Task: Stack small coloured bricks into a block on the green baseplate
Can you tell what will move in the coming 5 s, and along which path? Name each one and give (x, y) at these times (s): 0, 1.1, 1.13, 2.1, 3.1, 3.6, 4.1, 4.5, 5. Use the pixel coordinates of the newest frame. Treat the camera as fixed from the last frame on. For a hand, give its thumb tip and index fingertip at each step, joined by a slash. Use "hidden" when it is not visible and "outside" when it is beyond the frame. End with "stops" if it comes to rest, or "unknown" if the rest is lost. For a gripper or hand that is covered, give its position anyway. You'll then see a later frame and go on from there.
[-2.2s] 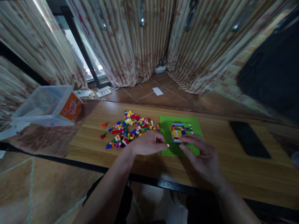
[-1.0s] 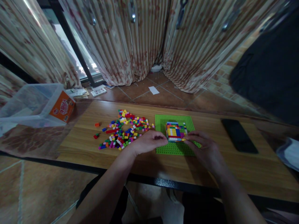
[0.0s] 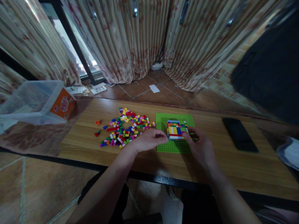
green baseplate with brick block: (176, 132) (178, 131) (179, 131) (186, 141) (163, 143) (173, 142) (164, 141) stops
long red brick: hidden hidden hidden hidden hidden hidden (119, 120) (156, 127) (169, 124)
left hand: (169, 140)/(168, 143) (160, 131)/(159, 135) (160, 131)/(158, 135) (142, 120)/(140, 124) (109, 115)/(111, 117) (108, 134)/(113, 131) (119, 124)/(121, 124) (155, 128)/(157, 129) (158, 124)/(163, 124)
right hand: (183, 131)/(185, 129) (170, 135)/(181, 122) (171, 134)/(182, 122) (184, 139)/(186, 129) (160, 141)/(163, 130) (172, 141)/(174, 131) (161, 139)/(164, 129) (168, 132)/(166, 125) (176, 125)/(171, 126)

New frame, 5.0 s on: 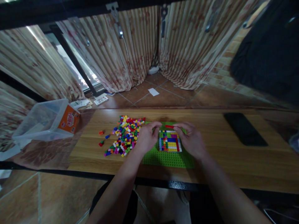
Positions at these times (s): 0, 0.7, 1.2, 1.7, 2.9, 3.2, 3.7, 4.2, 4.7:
long red brick: (170, 126) (164, 131) (165, 130) (164, 131) (168, 131) stops
orange brick: (101, 132) (101, 132) (101, 132) (101, 132) (101, 131) (101, 131) (159, 131) (165, 133) (161, 133)
left hand: (158, 128)/(163, 127) (160, 129)/(161, 127) (161, 128)/(162, 128) (160, 128)/(163, 128) (108, 127)/(102, 125) (104, 133)/(104, 132) (158, 132)/(161, 128) (161, 133)/(163, 129) (157, 133)/(162, 130)
right hand: (175, 127)/(171, 129) (167, 130)/(165, 132) (167, 130)/(164, 132) (168, 130)/(165, 132) (169, 133)/(168, 133) (172, 130)/(169, 130) (169, 134)/(167, 129) (167, 135)/(164, 133) (163, 135)/(161, 133)

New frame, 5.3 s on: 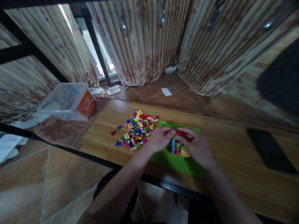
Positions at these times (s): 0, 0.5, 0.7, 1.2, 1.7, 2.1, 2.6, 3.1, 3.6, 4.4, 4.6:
handful of red bricks: hidden hidden hidden hidden hidden hidden (142, 113) (173, 127) (178, 126) (167, 121) (166, 123)
small yellow brick: hidden hidden hidden hidden hidden hidden (137, 113) (157, 121) (185, 131) (193, 132) (186, 136)
left hand: (174, 132)/(176, 137) (175, 133)/(178, 135) (175, 133)/(177, 135) (159, 123)/(162, 122) (147, 120)/(149, 117) (144, 121)/(147, 121) (143, 112)/(146, 113) (170, 120)/(173, 121) (189, 133)/(181, 134) (177, 125)/(170, 129) (175, 126)/(169, 130)
right hand: (175, 136)/(176, 130) (175, 136)/(175, 131) (174, 136)/(175, 132) (176, 136)/(176, 133) (178, 135)/(176, 133) (177, 135)/(175, 133) (178, 135)/(176, 133) (179, 133)/(176, 130) (185, 134)/(181, 133) (194, 134)/(190, 134) (188, 137)/(184, 138)

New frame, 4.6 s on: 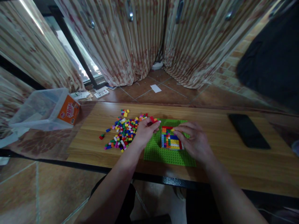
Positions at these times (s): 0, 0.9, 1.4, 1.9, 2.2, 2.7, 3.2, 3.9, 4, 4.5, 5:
handful of red bricks: (153, 119) (156, 121) (156, 121) (156, 121) (161, 123) (154, 119) (157, 122) (158, 121) (158, 121) (158, 121) (161, 122)
small pink brick: hidden hidden hidden (163, 124) (166, 126) (175, 126) (169, 131) hidden hidden hidden hidden
left hand: (162, 121)/(157, 126) (166, 124)/(161, 128) (165, 125)/(162, 128) (165, 125)/(163, 128) (167, 128)/(167, 129) (159, 124)/(158, 128) (161, 126)/(160, 130) (161, 125)/(160, 129) (160, 125)/(159, 128) (163, 124)/(161, 128) (167, 127)/(164, 129)
right hand: (175, 131)/(172, 132) (170, 128)/(169, 130) (168, 128)/(167, 129) (168, 127)/(166, 127) (167, 127)/(165, 128) (175, 127)/(172, 128) (170, 129)/(170, 132) (169, 127)/(169, 129) (169, 127)/(168, 129) (168, 127)/(167, 128) (167, 127)/(165, 129)

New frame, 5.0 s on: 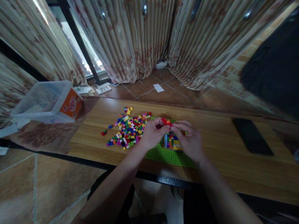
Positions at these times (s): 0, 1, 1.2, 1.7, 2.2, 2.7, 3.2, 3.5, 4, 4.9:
left hand: (171, 127)/(167, 129) (166, 124)/(162, 127) (166, 124)/(162, 127) (166, 124)/(164, 128) (169, 126)/(169, 130) (169, 127)/(168, 131) (162, 123)/(162, 128) (164, 124)/(163, 129) (164, 124)/(163, 128) (166, 125)/(166, 123)
right hand: (172, 127)/(168, 129) (175, 130)/(175, 131) (174, 129)/(176, 129) (173, 130)/(174, 128) (173, 125)/(170, 122) (172, 126)/(170, 126) (185, 127)/(182, 128) (182, 128)/(177, 130) (179, 130)/(177, 133) (175, 130)/(174, 128)

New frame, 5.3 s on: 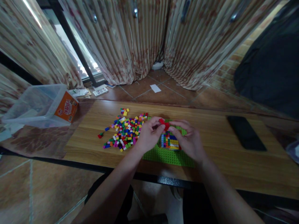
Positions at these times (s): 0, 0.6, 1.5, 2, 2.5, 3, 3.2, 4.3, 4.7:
handful of red bricks: (164, 124) (152, 118) (153, 121) (155, 123) (156, 126) (160, 127) (165, 127) stops
small red brick: (167, 126) (178, 123) (168, 130) (168, 130) hidden hidden hidden hidden hidden
left hand: (166, 126)/(165, 124) (155, 121)/(155, 122) (155, 126)/(156, 127) (159, 128)/(158, 124) (157, 126)/(158, 123) (161, 128)/(160, 126) (165, 129)/(164, 126) (167, 132)/(168, 125) (166, 132)/(169, 126)
right hand: (170, 127)/(168, 125) (179, 125)/(176, 125) (169, 131)/(168, 133) (168, 131)/(169, 133) (171, 128)/(170, 126) (168, 128)/(168, 127) (177, 127)/(174, 124) (184, 129)/(183, 130) (179, 133)/(178, 131)

